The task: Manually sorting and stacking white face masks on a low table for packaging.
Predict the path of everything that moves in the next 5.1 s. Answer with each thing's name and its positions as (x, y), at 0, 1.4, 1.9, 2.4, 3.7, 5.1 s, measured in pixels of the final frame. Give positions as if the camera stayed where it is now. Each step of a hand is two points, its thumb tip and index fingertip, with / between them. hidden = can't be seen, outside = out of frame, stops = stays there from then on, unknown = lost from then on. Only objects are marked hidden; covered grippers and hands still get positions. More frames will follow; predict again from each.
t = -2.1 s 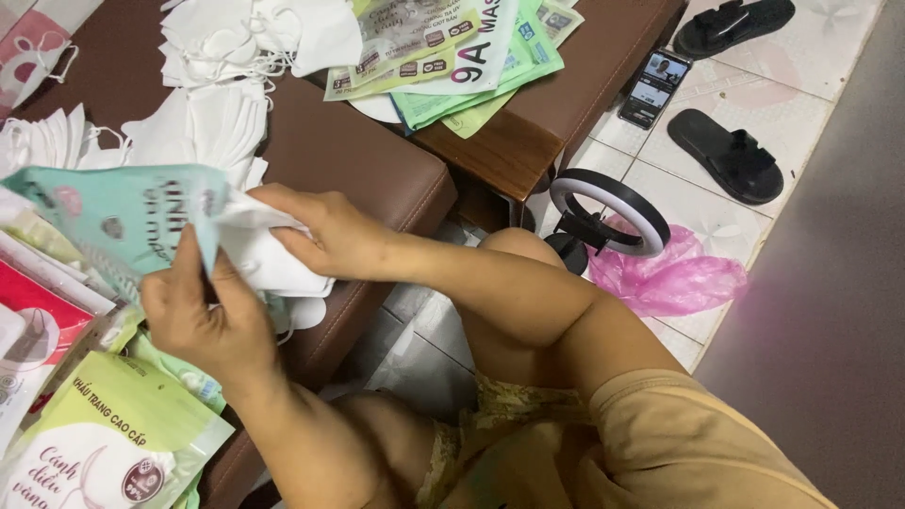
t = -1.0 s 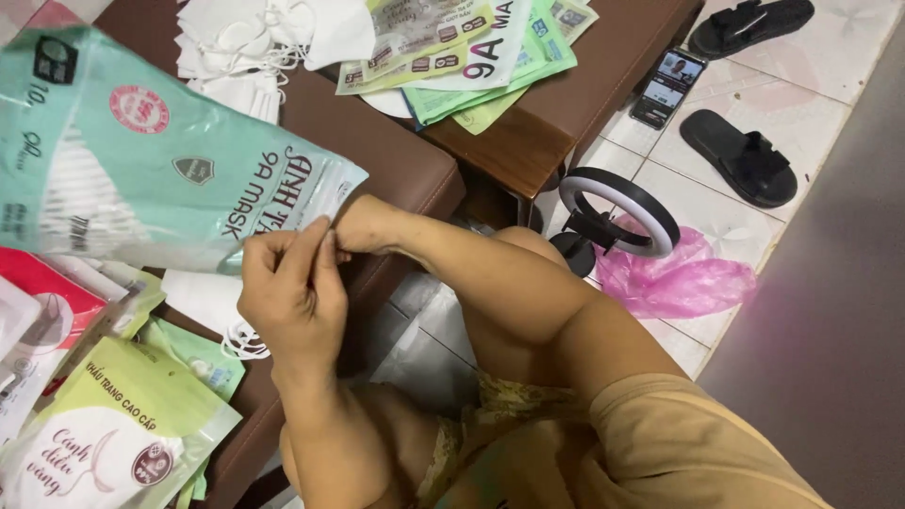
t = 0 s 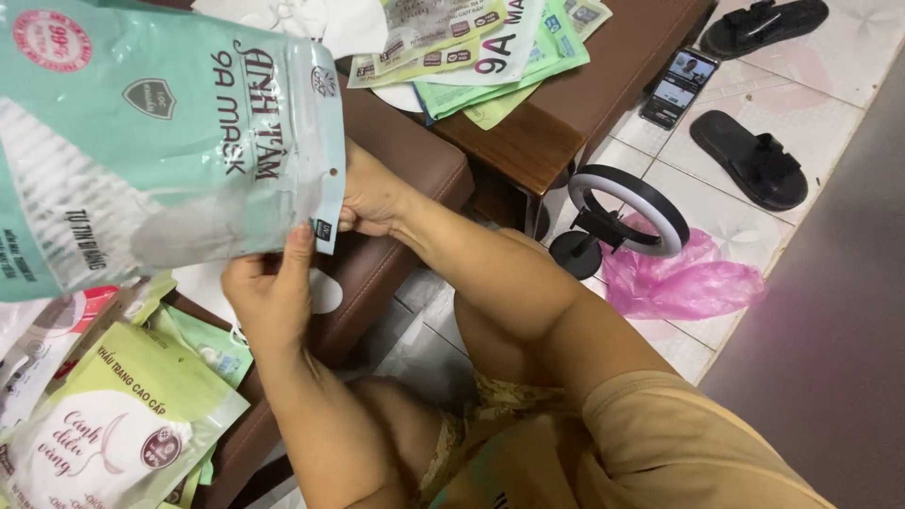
teal mask pouch: (156, 148) outside outside (15, 491) stops
stack of white masks: hidden hidden hidden (199, 294) (232, 277) (84, 297)
left hand: (304, 229)/(299, 246) (178, 398)/(101, 442) (192, 359)/(120, 384) (88, 303)/(62, 303) (170, 258)/(153, 258) (108, 312)/(86, 296)
right hand: (302, 165)/(308, 152) (190, 386)/(127, 365) (146, 420)/(43, 460) (248, 203)/(239, 173) (274, 232)/(264, 223) (283, 193)/(275, 177)

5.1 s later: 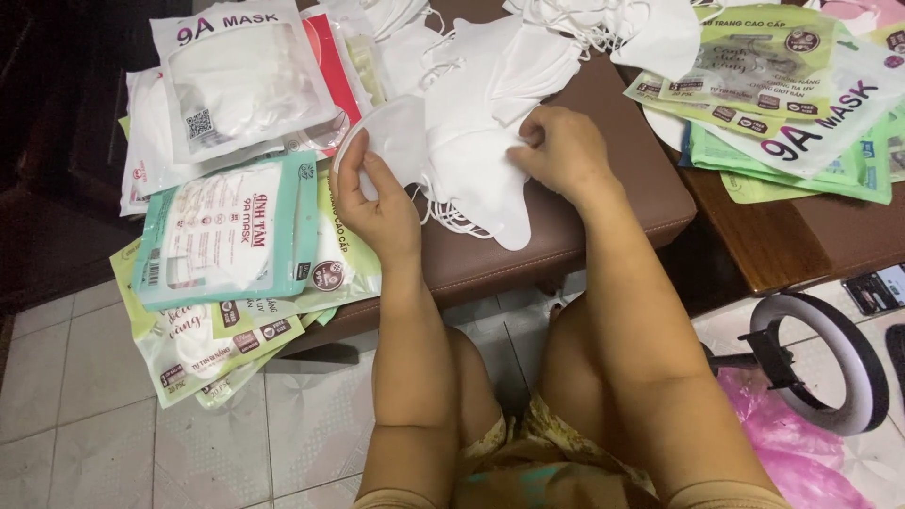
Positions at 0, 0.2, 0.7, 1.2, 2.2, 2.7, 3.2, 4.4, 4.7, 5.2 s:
stack of white masks: (389, 141) (391, 140) (393, 141) (461, 171) (399, 147) (391, 149) (395, 150) (391, 149) (448, 168) (417, 150)
white face mask: (478, 177) (479, 176) (496, 131) (479, 171) (398, 139) (391, 142) (394, 143) (389, 142) hidden hidden
white face mask: hidden hidden hidden hidden (489, 140) (472, 139) (475, 145) (508, 70) (454, 148) (416, 139)
left hand: (368, 156)/(366, 135) (371, 154)/(366, 134) (374, 151)/(371, 134) (399, 149)/(419, 141) (352, 156)/(348, 143) (341, 160)/(330, 147) (344, 156)/(325, 147) (343, 162)/(336, 148) (383, 148)/(397, 138) (373, 163)/(367, 133)
right hand: (527, 153)/(530, 136) (526, 162)/(527, 138) (554, 94)/(558, 83) (516, 130)/(513, 109) (515, 109)/(515, 94) (493, 144)/(496, 116) (493, 147)/(494, 130) (555, 70)/(560, 56) (496, 114)/(493, 99) (492, 142)/(475, 126)

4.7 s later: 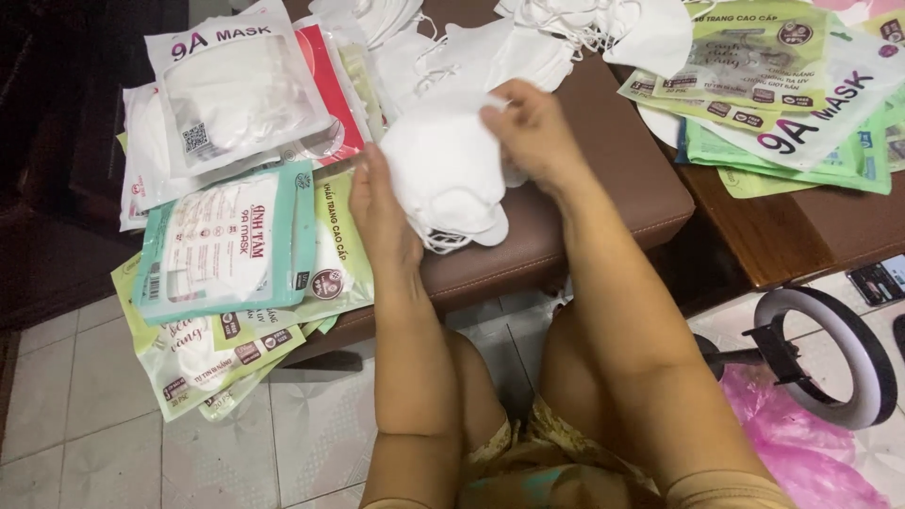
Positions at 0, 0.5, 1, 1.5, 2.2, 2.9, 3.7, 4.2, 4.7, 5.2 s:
stack of white masks: (438, 173) (407, 157) (383, 156) (448, 161) (450, 159) (446, 163) (370, 145) (371, 149) (381, 153) (388, 158)
white face mask: (445, 153) (407, 145) (383, 145) hidden hidden hidden hidden hidden hidden hidden
white face mask: hidden (472, 131) (505, 64) (451, 149) (453, 148) (446, 155) hidden hidden hidden hidden
white face mask: hidden hidden hidden hidden hidden (536, 74) (365, 134) (367, 137) (376, 141) (387, 147)
white face mask: hidden hidden hidden hidden hidden hidden (479, 139) (476, 141) (484, 130) (501, 69)
left hand: (375, 155)/(389, 144) (366, 170)/(358, 141) (349, 183)/(348, 155) (393, 157)/(407, 149) (375, 155)/(408, 140) (404, 169)/(381, 134) (310, 168)/(315, 157) (313, 159)/(323, 169) (329, 170)/(332, 152) (347, 167)/(347, 153)
right hand: (487, 117)/(484, 102) (485, 144)/(468, 129) (549, 50)/(545, 38) (493, 112)/(482, 96) (497, 111)/(486, 97) (569, 64)/(551, 59) (511, 126)/(507, 109) (488, 173)/(491, 141) (514, 108)/(515, 98) (600, 33)/(609, 12)

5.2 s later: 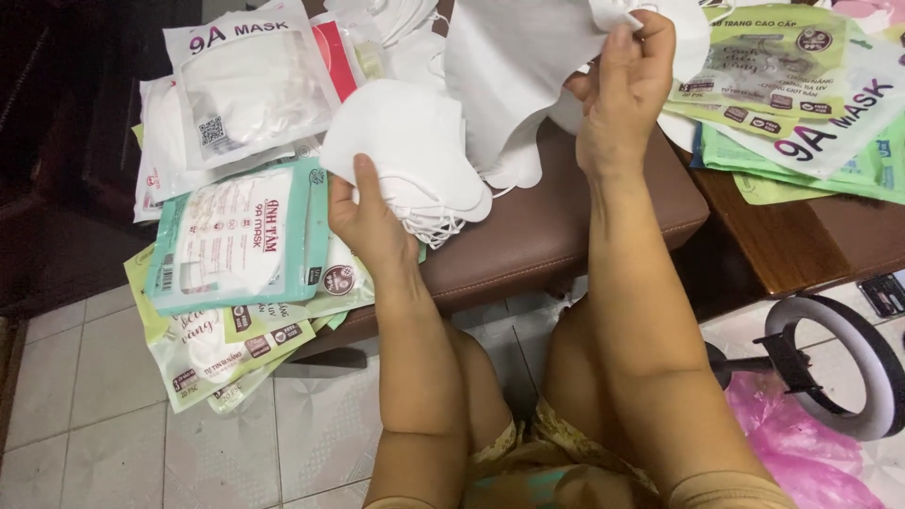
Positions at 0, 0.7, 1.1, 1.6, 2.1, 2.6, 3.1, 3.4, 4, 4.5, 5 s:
stack of white masks: (400, 156) (416, 156) (416, 158) (418, 156) (414, 156) (466, 175) (419, 155) (423, 155) (431, 155) (471, 177) (431, 159)
white face mask: (516, 68) (518, 161) (518, 161) (522, 158) (523, 97) (473, 161) (419, 140) (423, 141) (431, 142) hidden hidden
white face mask: hidden hidden hidden hidden (562, 183) (562, 183) (532, 163) (533, 172) (584, 117) (529, 176) (427, 135)
left hand: (359, 163)/(359, 150) (377, 158)/(379, 149) (378, 150)/(376, 151) (381, 151)/(380, 150) (379, 159)/(383, 152) (434, 157)/(434, 150) (368, 154)/(367, 151) (374, 151)/(373, 148) (386, 154)/(391, 144) (436, 153)/(440, 154) (381, 147)/(380, 145)
right hand: (618, 33)/(627, 12) (532, 131)/(551, 104) (519, 169)/(538, 114) (538, 138)/(546, 116) (575, 71)/(571, 62) (507, 121)/(503, 116) (526, 199)/(536, 149) (541, 215)/(539, 173) (598, 113)/(604, 83) (539, 169)/(543, 144) (528, 104)/(530, 103)

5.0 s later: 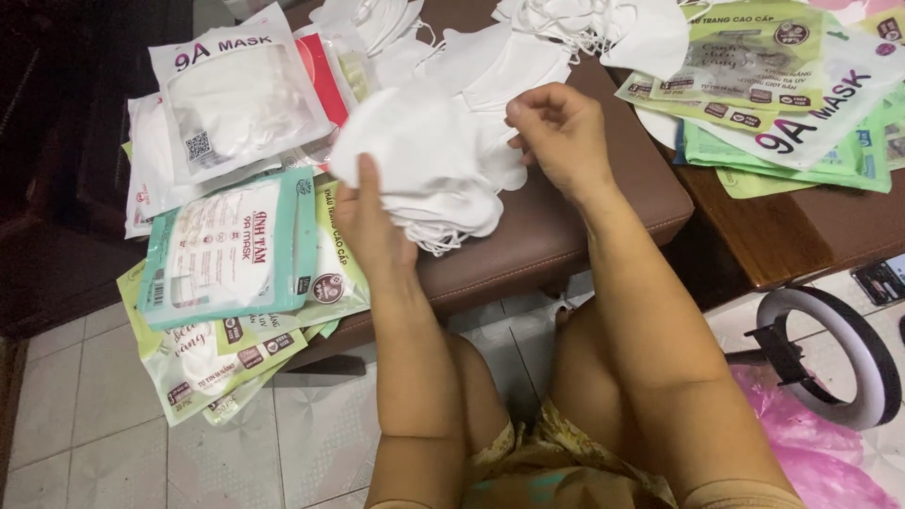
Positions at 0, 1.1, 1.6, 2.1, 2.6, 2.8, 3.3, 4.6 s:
stack of white masks: (417, 167) (412, 163) (419, 163) (423, 166) (436, 166) (443, 169) (456, 171) (460, 183)
white face mask: (407, 144) (401, 137) (414, 139) (419, 142) (432, 141) (444, 146) hidden hidden
white face mask: (499, 153) (525, 158) (515, 154) (514, 153) (531, 134) (548, 95) (464, 153) (462, 169)
white face mask: hidden hidden hidden hidden (569, 185) (569, 185) (569, 185) (559, 108)
left hand: (366, 157)/(366, 155) (353, 159)/(357, 157) (365, 158)/(367, 153) (373, 157)/(374, 155) (392, 154)/(390, 153) (412, 156)/(404, 148) (403, 161)/(423, 145) (429, 158)/(440, 156)
right hand: (510, 109)/(513, 108) (583, 165)/(564, 151) (527, 158)/(548, 114) (517, 155)/(535, 139) (568, 126)/(576, 120) (585, 94)/(595, 88) (497, 153)/(509, 103) (607, 79)/(627, 32)

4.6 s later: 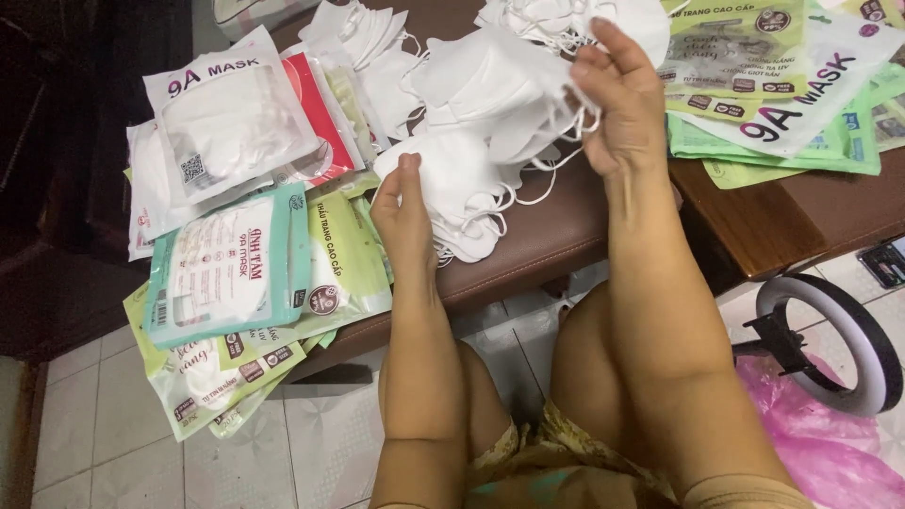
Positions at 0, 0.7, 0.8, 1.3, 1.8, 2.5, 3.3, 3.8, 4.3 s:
stack of white masks: (441, 187) (427, 179) (424, 180) (420, 182) (430, 181) (415, 179) (393, 177) (406, 180) (421, 178)
white face mask: (441, 173) (424, 165) (421, 165) (415, 165) hidden hidden hidden hidden hidden
white face mask: (530, 106) (507, 153) (507, 156) (528, 110) (440, 167) (415, 167) hidden hidden hidden
white face mask: hidden hidden hidden hidden hidden (522, 134) (379, 159) (392, 162) (414, 164)
white face mask: hidden hidden hidden hidden hidden hidden (478, 153) (474, 148) (475, 130)
left hand: (407, 164)/(420, 162) (398, 174)/(364, 147) (395, 176)/(369, 146) (386, 171)/(386, 160) (402, 176)/(382, 160) (382, 175)/(375, 156) (350, 179)/(268, 177) (364, 175)/(268, 174) (390, 175)/(385, 154)
right hand: (576, 75)/(593, 27) (529, 160)/(553, 119) (526, 164)/(556, 116) (562, 83)/(565, 63) (500, 114)/(500, 109) (547, 118)/(553, 105) (493, 155)/(518, 126) (500, 152)/(507, 128) (468, 148)/(490, 122)

